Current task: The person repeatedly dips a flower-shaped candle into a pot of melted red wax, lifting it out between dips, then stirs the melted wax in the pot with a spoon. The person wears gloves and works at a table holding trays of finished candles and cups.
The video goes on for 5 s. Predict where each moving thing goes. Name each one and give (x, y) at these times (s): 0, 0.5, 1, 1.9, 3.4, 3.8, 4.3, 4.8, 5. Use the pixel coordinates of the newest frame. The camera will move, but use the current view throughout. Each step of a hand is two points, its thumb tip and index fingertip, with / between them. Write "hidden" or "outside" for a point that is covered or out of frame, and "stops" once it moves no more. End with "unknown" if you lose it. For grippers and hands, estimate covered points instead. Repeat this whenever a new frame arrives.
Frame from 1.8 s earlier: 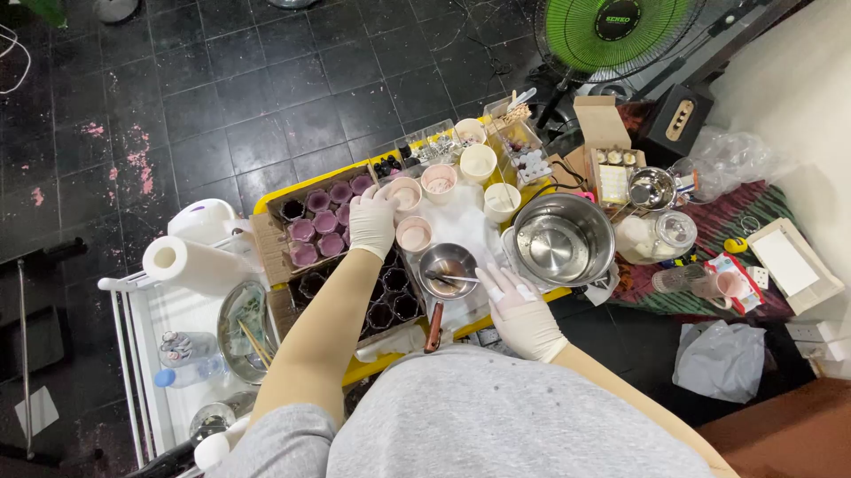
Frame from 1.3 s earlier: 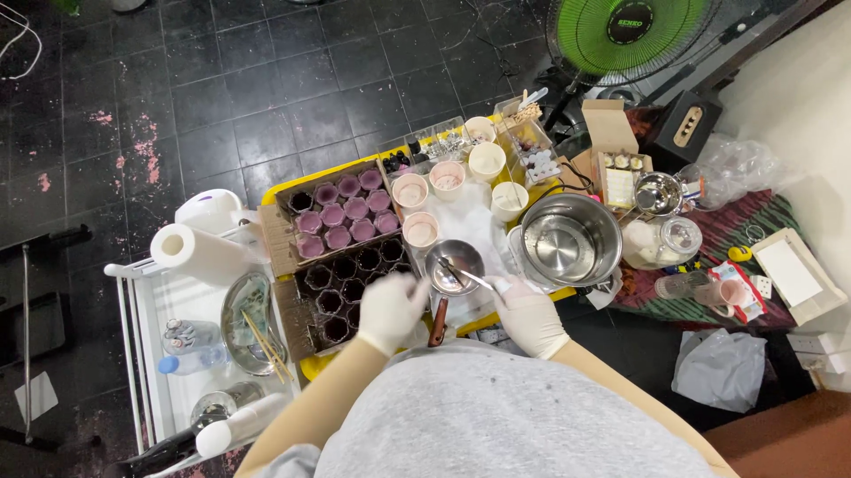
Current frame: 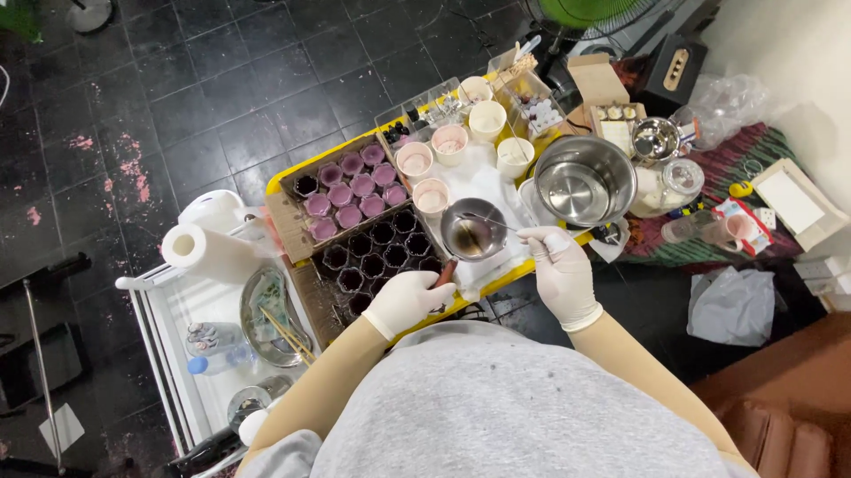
small steel saucepan with wooden handle: (473, 230) (491, 188) (597, 175) (578, 178) (588, 176) stops
metal spoon: (501, 226) (545, 196) (656, 165) (613, 172) (619, 161) (618, 162) (618, 162) (612, 165) (607, 172)
flower-shaped candle mold with purple wax: (306, 186) (306, 186) (306, 186) (306, 186) (319, 174) (319, 174) (316, 168) (344, 165) (364, 167)
left hand: (452, 289)/(443, 301) (456, 259)/(443, 270) (550, 220)/(542, 223) (530, 215)/(523, 217) (335, 178)/(302, 180) (335, 177)/(308, 179) (332, 172)/(302, 171) (364, 172)/(332, 164) (381, 175)/(352, 163)
right hand: (528, 241)/(521, 234) (592, 222)/(582, 213) (693, 178)/(679, 170) (648, 172)/(633, 171) (663, 168)/(651, 162) (662, 169)/(651, 164) (660, 169)/(647, 164) (654, 172)/(641, 166) (644, 178)/(633, 173)

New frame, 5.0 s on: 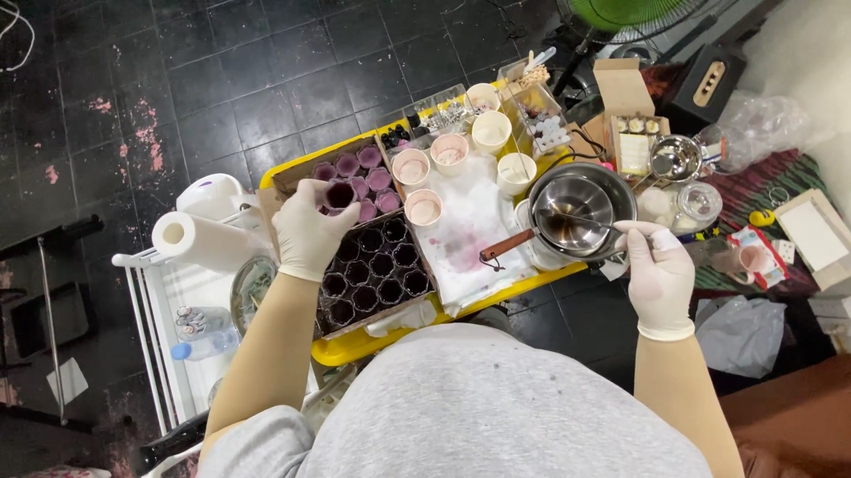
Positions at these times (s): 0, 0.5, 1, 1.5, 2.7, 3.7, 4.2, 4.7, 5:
metal spoon: (593, 223) (601, 222) (625, 219) (630, 213) (634, 215) (643, 220) stops
flower-shaped candle mold with purple wax: (340, 195) (434, 197) (590, 206) (607, 213) hidden hidden hidden hidden hidden
left hand: (356, 205)/(328, 190) (439, 213)/(416, 186) (565, 226)/(548, 197) (578, 236)/(559, 211) (566, 214)/(560, 205) (572, 217)/(574, 209) (576, 200)/(573, 202) (571, 201)/(573, 195) (568, 210)/(569, 198)
right hand: (631, 234)/(621, 226) (641, 239)/(629, 230) (665, 230)/(652, 227) (669, 225)/(655, 221) (667, 225)/(655, 222) (674, 233)/(666, 228) (670, 232)/(663, 230) (681, 234)/(675, 234) (678, 234)/(669, 232)

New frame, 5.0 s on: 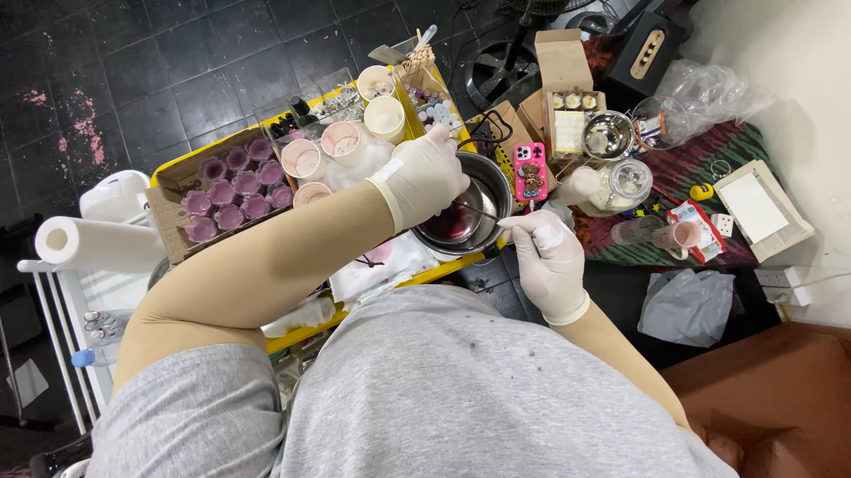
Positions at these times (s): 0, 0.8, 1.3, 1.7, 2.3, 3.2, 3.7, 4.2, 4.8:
metal spoon: (483, 214) (477, 221) (476, 220) (475, 220) (474, 224) (504, 204) (501, 219) (490, 218) (512, 211)
flower-shaped candle mold with purple wax: hidden hidden hidden hidden hidden (418, 182) (430, 177) (438, 189) (414, 184)
left hand: (436, 200)/(438, 187) (437, 188)/(437, 183) (439, 204)/(439, 186) (442, 203)/(438, 185) (441, 193)/(437, 184) (420, 197)/(411, 187) (440, 190)/(425, 189) (447, 209)/(407, 197) (421, 208)/(420, 182)
right hand: (513, 226)/(504, 225) (508, 233)/(503, 232) (504, 233)/(497, 232) (503, 231)/(498, 231) (500, 235)/(498, 237) (557, 206)/(545, 208) (552, 233)/(544, 237) (542, 234)/(534, 242) (561, 214)/(551, 221)

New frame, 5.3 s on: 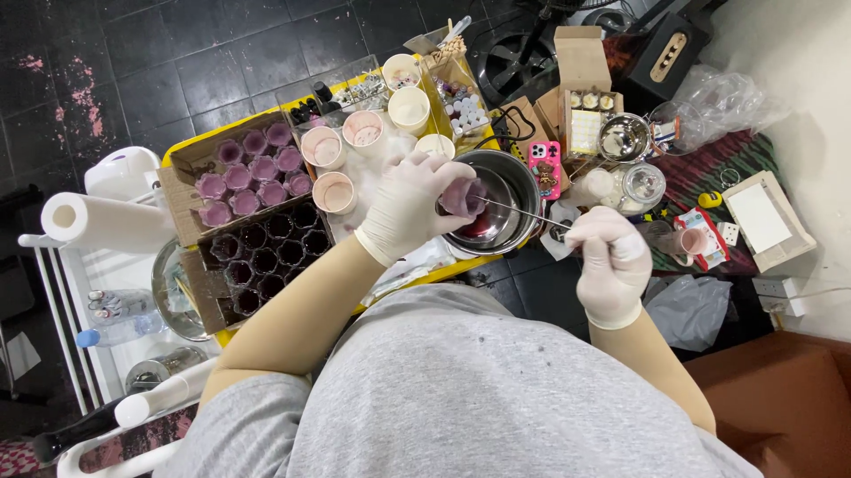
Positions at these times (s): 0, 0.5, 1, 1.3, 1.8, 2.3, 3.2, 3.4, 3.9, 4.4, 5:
metal spoon: (523, 212) (473, 207) (355, 233) (304, 253) (303, 268) (307, 279) (310, 258) (304, 271) (301, 242) (312, 253) (315, 268)
flower-shaped candle mold with purple wax: (461, 197) (427, 198) (346, 220) (309, 250) (296, 264) (301, 257) (302, 248) (301, 246) (301, 256) (308, 250) (295, 238)
left hand: (466, 222)/(469, 180) (437, 216)/(428, 176) (361, 246)/(350, 199) (317, 283)/(315, 232) (304, 296)/(303, 250) (309, 287)/(301, 243) (316, 269)/(285, 233) (315, 267)/(286, 230) (311, 286)/(296, 240) (318, 274)/(297, 233) (313, 253)/(275, 222)
right hand: (583, 231)/(574, 239) (515, 232)/(506, 226) (386, 293)/(378, 267) (357, 277)/(363, 273) (345, 296)/(352, 287) (354, 305)/(337, 307) (354, 306)/(343, 303) (344, 324)/(335, 315) (362, 252)/(365, 248) (366, 278)/(369, 269) (369, 286)/(362, 280)

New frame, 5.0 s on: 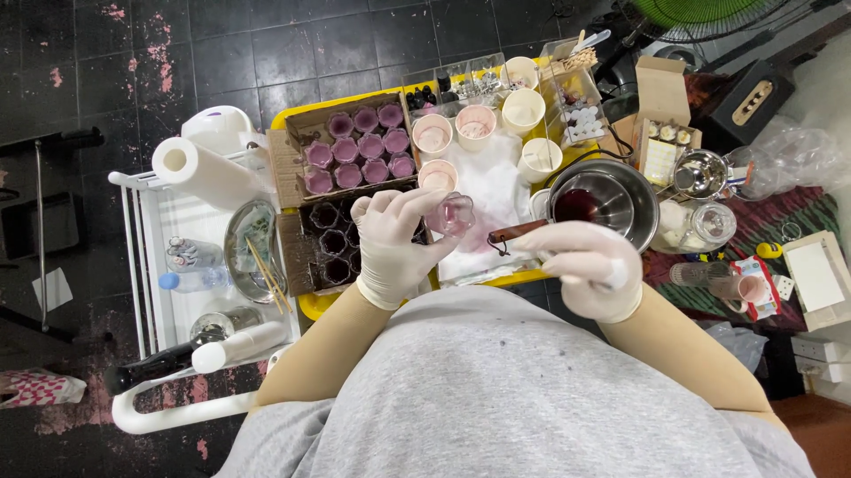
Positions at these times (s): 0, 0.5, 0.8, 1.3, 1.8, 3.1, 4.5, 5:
metal spoon: (500, 243) (485, 241) (488, 241) (490, 244) (487, 240) (490, 237) (515, 198) (511, 196)
flower-shaped candle mold with purple wax: (452, 214) (454, 215) (453, 213) (457, 216) (462, 213) (471, 217) (472, 237) (473, 239)
left hand: (458, 232)/(445, 195) (460, 232)/(447, 198) (456, 230)/(443, 197) (460, 227)/(447, 201) (465, 224)/(448, 195) (483, 242)/(469, 199) (472, 272)/(481, 221) (473, 272)/(482, 223)
right hand: (560, 268)/(550, 261) (532, 287)/(527, 283) (542, 283)/(537, 282) (530, 290)/(530, 287) (520, 274)/(514, 268) (512, 254)/(514, 251) (577, 158)/(564, 162) (573, 155)/(561, 158)

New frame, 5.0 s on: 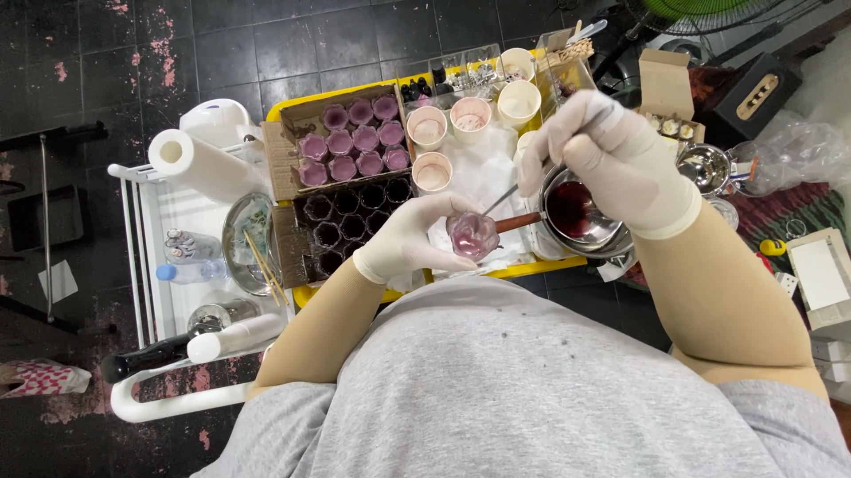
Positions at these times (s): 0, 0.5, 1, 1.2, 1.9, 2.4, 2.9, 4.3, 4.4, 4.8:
metal spoon: (511, 193) (462, 252) (461, 250) (461, 253) (464, 252) (475, 249) (491, 229) (513, 234) (516, 234) (509, 228)
flower-shaped candle mold with purple wax: (473, 235) (468, 209) (457, 207) (456, 207) (452, 208) (456, 207) (465, 214) (472, 228) stops
left hand: (473, 269)/(482, 220) (474, 223)/(466, 189) (470, 213)/(442, 189) (476, 220)/(440, 190) (466, 217)/(439, 188) (460, 217)/(444, 186) (472, 227)/(464, 193) (478, 251)/(476, 207) stops
right hand: (573, 150)/(562, 154) (485, 295)/(493, 276) (495, 337)/(495, 312) (495, 336)/(499, 311) (501, 334)/(506, 305) (516, 336)/(520, 311) (526, 273)/(534, 264) (589, 267)/(569, 256) (594, 267)/(576, 255) (579, 284)/(566, 263)

